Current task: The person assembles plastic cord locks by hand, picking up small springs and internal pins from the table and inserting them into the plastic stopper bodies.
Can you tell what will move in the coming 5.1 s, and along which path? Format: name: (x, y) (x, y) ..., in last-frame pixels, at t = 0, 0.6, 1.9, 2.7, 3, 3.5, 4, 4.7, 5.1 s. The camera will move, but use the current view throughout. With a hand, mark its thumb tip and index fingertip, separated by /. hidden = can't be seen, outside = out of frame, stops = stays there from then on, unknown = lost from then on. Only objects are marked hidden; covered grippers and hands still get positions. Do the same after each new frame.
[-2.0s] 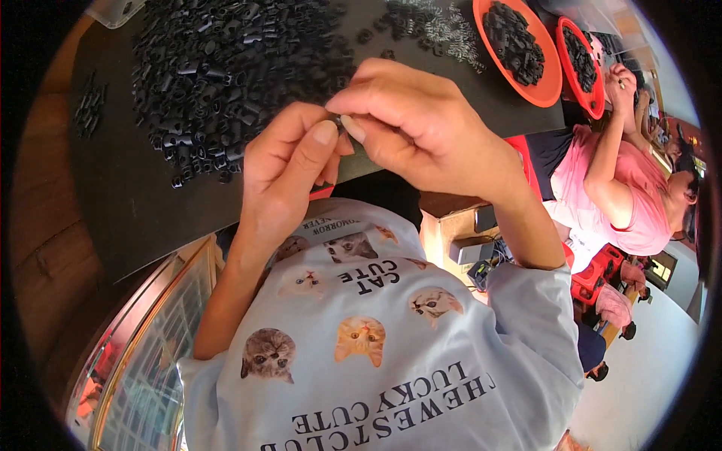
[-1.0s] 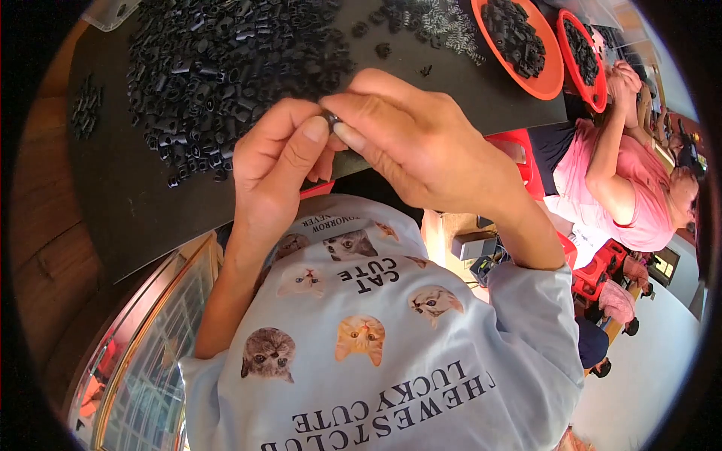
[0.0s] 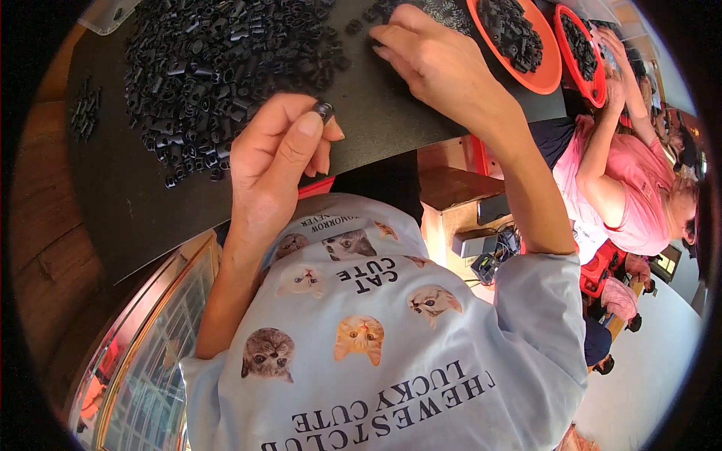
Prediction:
black plastic cord lock body: (323, 110) (328, 113) (334, 116) (331, 106) (353, 104) hidden hidden hidden hidden
black plastic cord lock pin: (373, 42) (358, 77) (333, 104) hidden hidden hidden hidden hidden hidden
left hand: (309, 115)/(331, 124) (316, 116)/(332, 122) (322, 112)/(337, 118) (315, 107)/(333, 109) (305, 103)/(333, 106) (321, 116)/(342, 128) (332, 127)/(343, 137) (348, 133)/(348, 137) (361, 147)/(361, 151)
right hand: (393, 51)/(391, 40) (360, 91)/(354, 82) (358, 104)/(364, 112) (340, 129)/(371, 102) (361, 118)/(388, 103) (520, 34)/(535, 32) outside (419, 20)/(394, 2) (304, 68)/(290, 46)

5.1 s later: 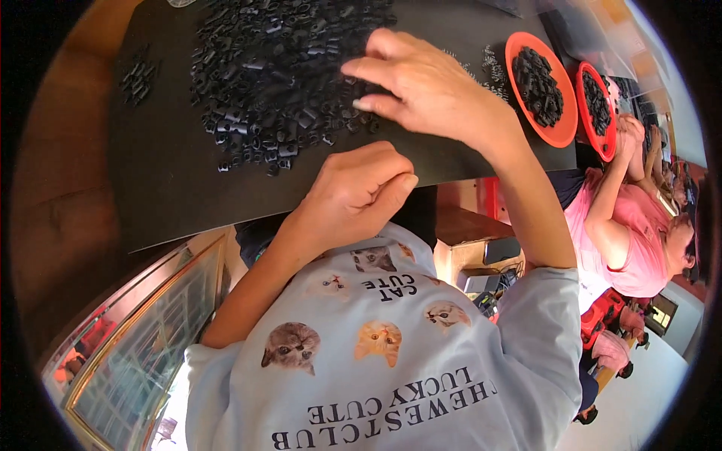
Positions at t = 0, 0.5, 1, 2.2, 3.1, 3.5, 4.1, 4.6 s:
black plastic cord lock body: hidden hidden hidden (352, 223) (357, 213) (348, 189) (344, 194) (335, 191)
small metal spring: hidden hidden hidden hidden hidden (402, 132) (355, 200) hidden
left hand: (405, 175)/(405, 178) (410, 216)/(405, 212) (379, 231)/(376, 231) (346, 227)/(353, 238) (354, 219)/(356, 228) (341, 194)/(355, 202) (334, 200)/(359, 202) (330, 194)/(351, 205)
right hand: (366, 97)/(358, 75) (321, 141)/(321, 138) (313, 145)/(315, 141) (433, 176)/(432, 166) (453, 46)/(451, 39) (405, 120)/(403, 117) (374, 201)/(363, 197) (441, 113)/(436, 104)

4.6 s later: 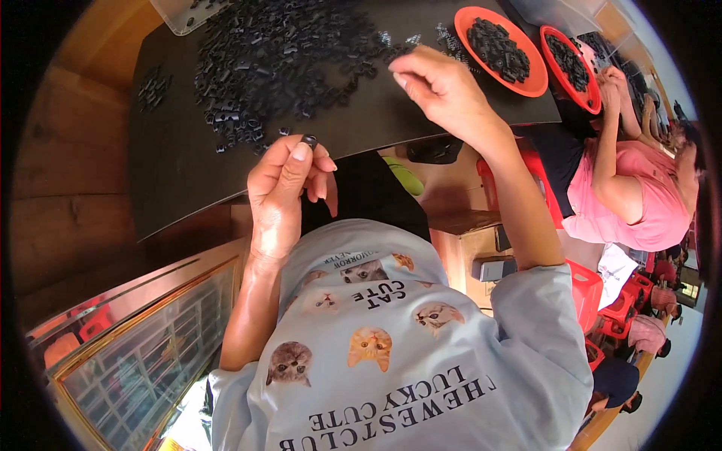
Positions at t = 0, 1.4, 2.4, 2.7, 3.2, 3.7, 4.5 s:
black plastic cord lock body: (308, 142) (321, 111) (340, 121) (342, 123) stops
black plastic cord lock pin: hidden (354, 76) (343, 108) stops
left hand: (302, 142)/(326, 158) (314, 113)/(333, 126) (332, 117)/(344, 135) (336, 118)/(347, 136) (333, 119)/(347, 129) (337, 121)/(352, 128) (338, 117)/(353, 125)
right hand: (402, 76)/(395, 70) (366, 82)/(365, 74) (355, 104)/(356, 113) (357, 111)/(359, 119) stops

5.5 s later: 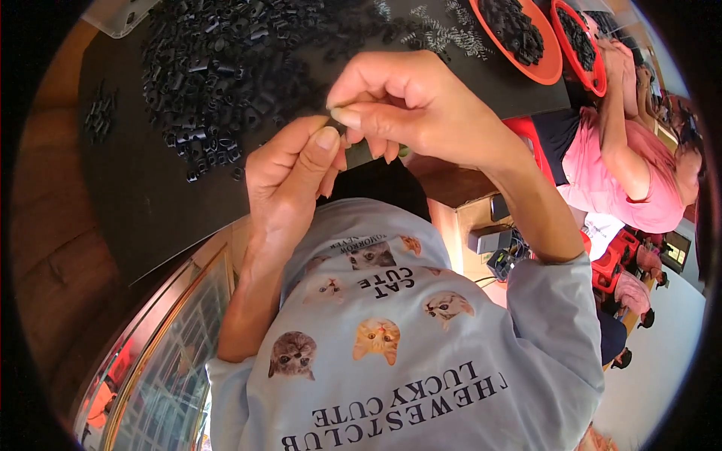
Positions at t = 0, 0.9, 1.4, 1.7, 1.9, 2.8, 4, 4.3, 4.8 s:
black plastic cord lock body: (336, 127) (346, 136) (379, 125) (531, 30) hidden hidden hidden hidden hidden
left hand: (328, 132)/(349, 124) (329, 131)/(349, 136) (326, 130)/(349, 134) (330, 135)/(350, 142) (329, 136)/(350, 144) (342, 126)/(357, 138) (313, 126)/(333, 134) (324, 132)/(335, 144) (323, 133)/(335, 145)
right hand: (342, 116)/(341, 119) (355, 139)/(347, 110) (387, 139)/(395, 114) (527, 36)/(536, 22) (541, 26)/(547, 16) (410, 17)/(391, 10) (338, 125)/(314, 109) (384, 46)/(376, 34) (380, 22)/(379, 16)

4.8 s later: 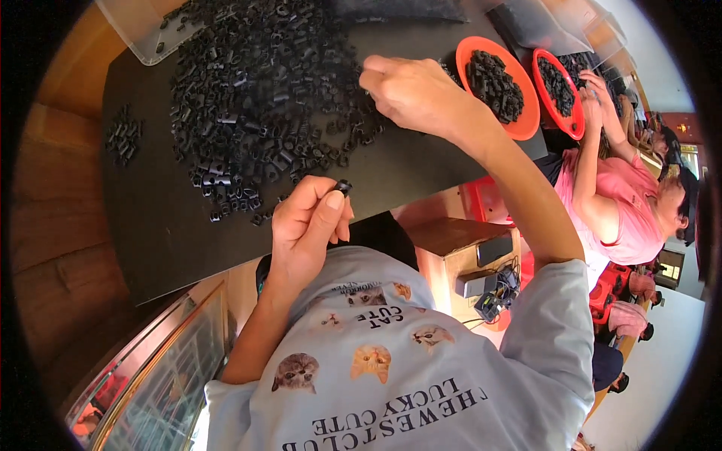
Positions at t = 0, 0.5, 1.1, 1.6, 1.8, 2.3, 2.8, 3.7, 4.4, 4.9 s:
black plastic cord lock body: (342, 188) (338, 188) (333, 194) (337, 190) (339, 191) (341, 190) (341, 194) (345, 194) (347, 188) (369, 185)
black plastic cord lock pin: hidden hidden hidden hidden hidden (370, 134) (349, 173) (347, 188) hidden hidden
left hand: (336, 194)/(343, 203) (326, 191)/(340, 201) (323, 195)/(340, 199) (325, 192)/(340, 196) (327, 194)/(341, 199) (330, 195)/(344, 195) (329, 196)/(343, 201) (341, 193)/(351, 199) (336, 187)/(347, 198) (325, 180)/(348, 184)
right hand: (385, 92)/(384, 87) (358, 166)/(358, 163) (356, 210)/(340, 187) (394, 142)/(383, 128) (396, 131)/(384, 117) (384, 142)/(385, 136) (360, 176)/(355, 173) (366, 188)/(363, 192) (350, 211)/(378, 185) (368, 198)/(390, 178)

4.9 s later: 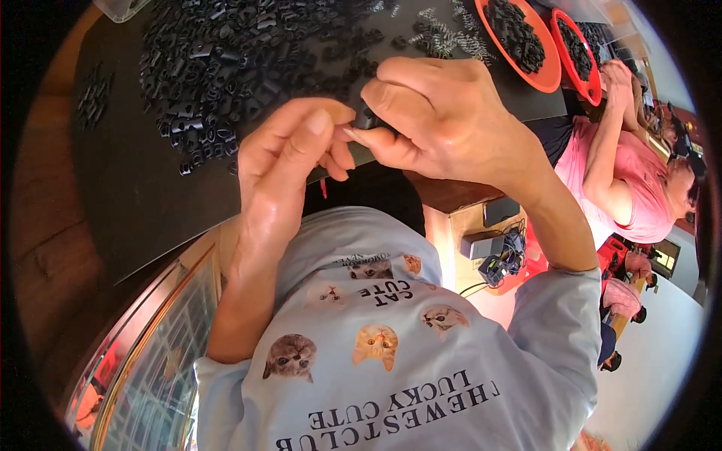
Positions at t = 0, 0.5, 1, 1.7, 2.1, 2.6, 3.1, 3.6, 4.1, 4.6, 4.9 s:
black plastic cord lock body: (373, 120) (533, 30) hidden hidden hidden hidden hidden hidden hidden hidden hidden
black plastic cord lock body: hidden hidden hidden hidden hidden hidden hidden (265, 50) (295, 86) (327, 125) (329, 125)
left hand: (317, 112)/(346, 118) (349, 141)/(354, 154) (343, 142)/(358, 152) (356, 146)/(357, 153) (356, 146)/(356, 156) (357, 146)/(356, 152) (359, 143)/(361, 150) (348, 136)/(351, 143) (291, 111)/(335, 142) (322, 136)/(339, 126) (324, 135)/(344, 137)
right hand: (373, 136)/(401, 112) (525, 32)/(543, 42) (421, 4)/outside (398, 49)/(392, 42) (391, 15)/(383, 12) (340, 25)/(335, 20) (250, 54)/(259, 44) (278, 57)/(269, 43) (350, 119)/(319, 100) (382, 125)/(354, 108) (422, 13)/(414, 6)

